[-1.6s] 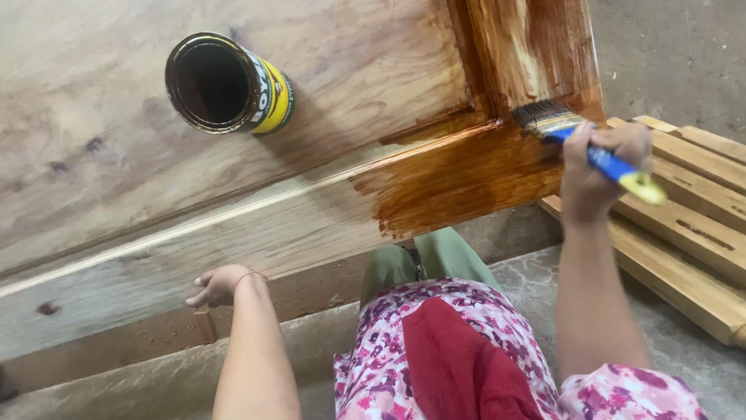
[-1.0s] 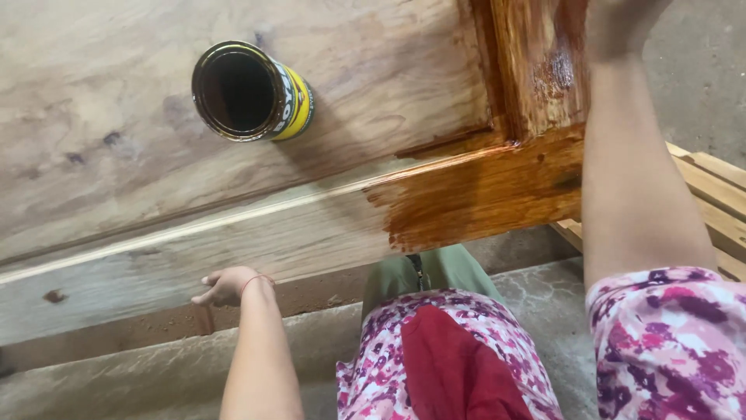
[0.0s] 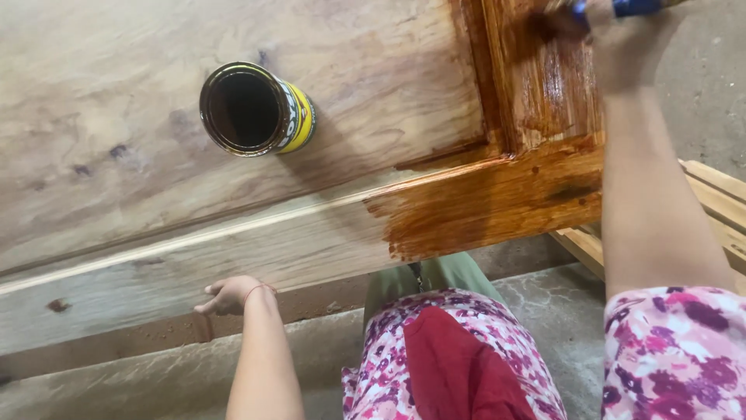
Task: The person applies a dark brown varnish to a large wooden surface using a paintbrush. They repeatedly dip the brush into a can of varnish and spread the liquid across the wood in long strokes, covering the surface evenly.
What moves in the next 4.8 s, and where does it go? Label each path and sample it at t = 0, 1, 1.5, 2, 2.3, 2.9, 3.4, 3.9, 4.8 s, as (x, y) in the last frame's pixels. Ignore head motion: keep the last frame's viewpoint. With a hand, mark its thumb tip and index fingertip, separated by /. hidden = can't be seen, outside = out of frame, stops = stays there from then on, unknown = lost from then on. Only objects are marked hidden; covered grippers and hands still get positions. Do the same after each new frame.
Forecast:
paintbrush with blue and yellow handle: hidden (597, 40) (585, 143) (675, 132) (693, 134) outside (659, 59) (555, 143) (398, 65)
left hand: (204, 294)/(195, 306) (207, 291)/(196, 303) (211, 291)/(198, 303) (211, 288)/(200, 300) (213, 289)/(202, 302) (220, 297)/(208, 309) (224, 294)/(212, 307) (224, 279)/(205, 296) (356, 239)/(299, 195)

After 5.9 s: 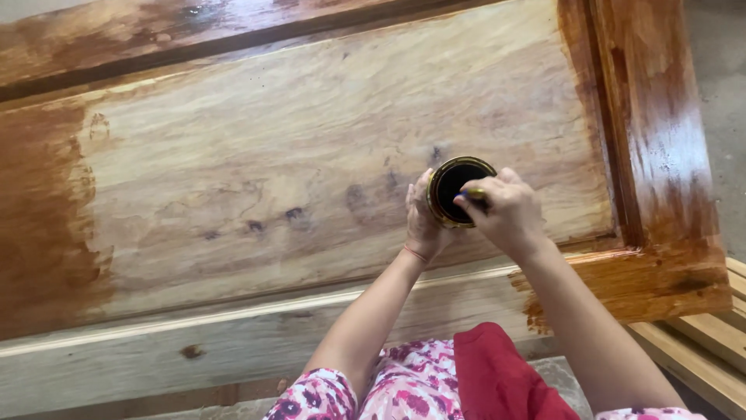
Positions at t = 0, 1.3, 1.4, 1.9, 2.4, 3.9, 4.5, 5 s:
paintbrush with blue and yellow handle: (469, 196) (410, 157) (412, 158) (417, 156) (336, 195) (200, 209) (117, 224) (39, 211)
open yellow and black varnish can: (462, 192) (361, 171) (363, 173) (368, 174) (356, 184) (158, 229) (91, 227) (24, 209)
left hand: (467, 223)/(428, 174) (391, 200)/(328, 167) (394, 200)/(329, 168) (399, 201)/(337, 167) (389, 207)/(326, 174) (192, 249)/(135, 213) (118, 254)/(55, 216) (54, 230)/outside
right hand: (462, 199)/(465, 191) (419, 144)/(427, 146) (424, 144)/(432, 146) (431, 144)/(443, 142) (341, 199)/(337, 194) (205, 195)/(223, 190) (118, 210)/(136, 207) (40, 202)/(64, 198)

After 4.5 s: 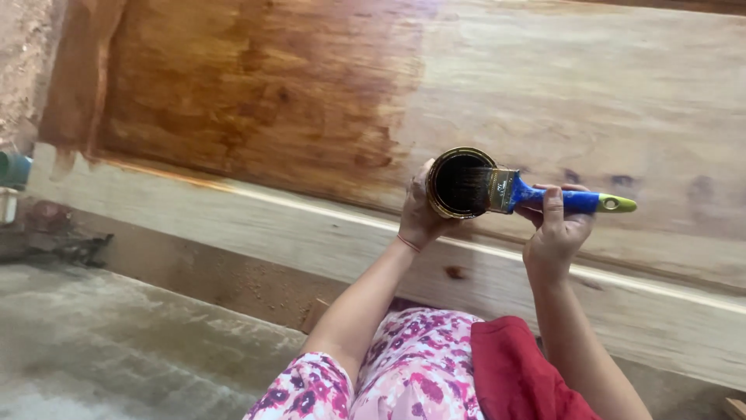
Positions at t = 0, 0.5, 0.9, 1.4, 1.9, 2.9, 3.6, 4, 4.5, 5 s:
paintbrush with blue and yellow handle: (533, 195) (463, 158) (447, 106) (463, 79) (542, 39) (684, 3) outside (657, 36) (533, 40) (511, 23)
open yellow and black varnish can: (462, 183) (408, 146) (400, 114) (369, 71) (320, 75) (322, 68) stops
left hand: (466, 215)/(436, 162) (413, 172)/(379, 122) (410, 142)/(371, 93) (387, 104)/(346, 64) (354, 92)/(299, 66) (382, 223)/(369, 197) (378, 219)/(366, 195) stops
right hand: (562, 186)/(569, 186) (490, 154)/(501, 154) (460, 96)/(482, 95) (497, 79)/(487, 86) (577, 28)/(575, 42) outside outside (677, 27)/(684, 26) (523, 48)/(530, 37) (492, 23)/(513, 13)

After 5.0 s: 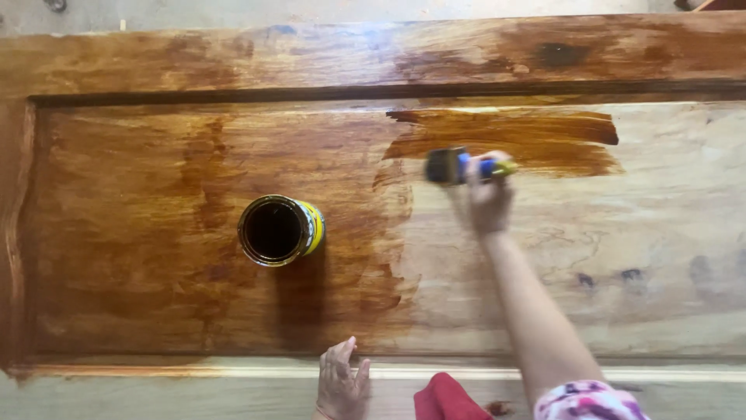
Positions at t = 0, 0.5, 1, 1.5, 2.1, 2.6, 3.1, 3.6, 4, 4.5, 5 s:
paintbrush with blue and yellow handle: (469, 168) (426, 102) (638, 90) (410, 89) (636, 87) (641, 89) (427, 84) (508, 89) (680, 142) (409, 182) (602, 189)
right hand: (450, 168)/(468, 160) (430, 89)/(436, 86) (649, 66)/(662, 63) (414, 89)/(414, 68) (647, 69)/(663, 60) (634, 90)/(639, 82) (424, 91)/(428, 84) (503, 91)/(507, 81) (678, 134)/(689, 130) (402, 183)/(406, 177) (599, 183)/(606, 180)

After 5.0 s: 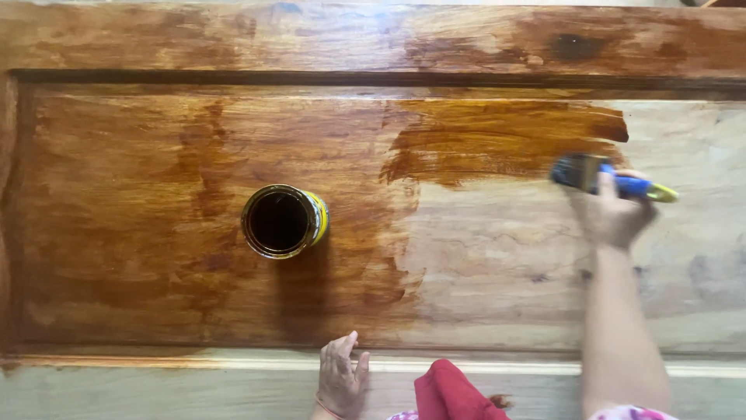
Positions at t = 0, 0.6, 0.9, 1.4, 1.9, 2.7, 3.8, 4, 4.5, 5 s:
paintbrush with blue and yellow handle: (608, 180) (410, 207) (482, 190) (471, 160) (498, 144) (678, 104) (678, 122) (603, 142) (521, 180) (530, 210)
left hand: (368, 353)/(355, 332) (372, 354)/(358, 334) (370, 354)/(355, 334) (370, 355)/(357, 336) (376, 356)/(361, 335) (380, 339)/(366, 324) (378, 334)/(365, 320) (379, 334)/(365, 319) (380, 342)/(367, 321) (374, 344)/(361, 324)
right hand: (606, 174)/(613, 171) (404, 211)/(407, 203) (474, 188)/(479, 187) (469, 158)/(475, 154) (491, 138)/(502, 133) (667, 103)/(669, 98) (678, 116)/(683, 111) (601, 146)/(607, 135) (507, 190)/(516, 179) (530, 209)/(539, 205)

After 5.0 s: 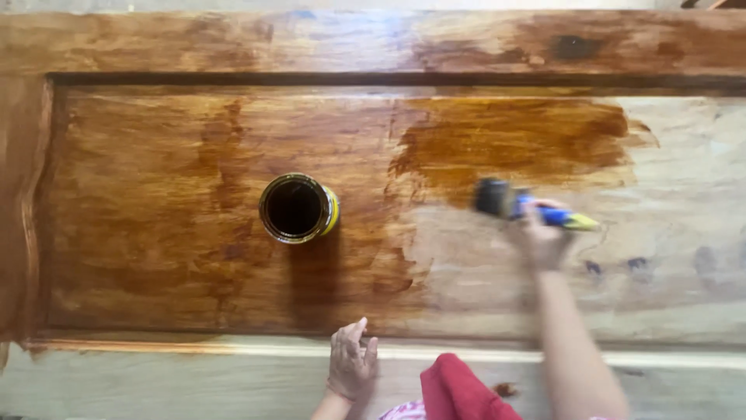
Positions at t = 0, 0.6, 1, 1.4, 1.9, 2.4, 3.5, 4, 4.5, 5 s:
paintbrush with blue and yellow handle: (527, 208) (415, 219) (443, 195) (435, 178) (489, 178) (428, 243) (559, 411) outside outside outside
left hand: (377, 340)/(364, 320) (376, 341)/(362, 322) (370, 344)/(358, 326) (372, 348)/(359, 330) (372, 347)/(358, 330) (372, 348)/(363, 331) outside outside outside outside
right hand: (528, 206)/(536, 203) (408, 227)/(404, 221) (434, 192)/(440, 188) (432, 170)/(435, 167) (489, 176)/(494, 175) (419, 248)/(420, 245) (569, 419)/(580, 411) unknown

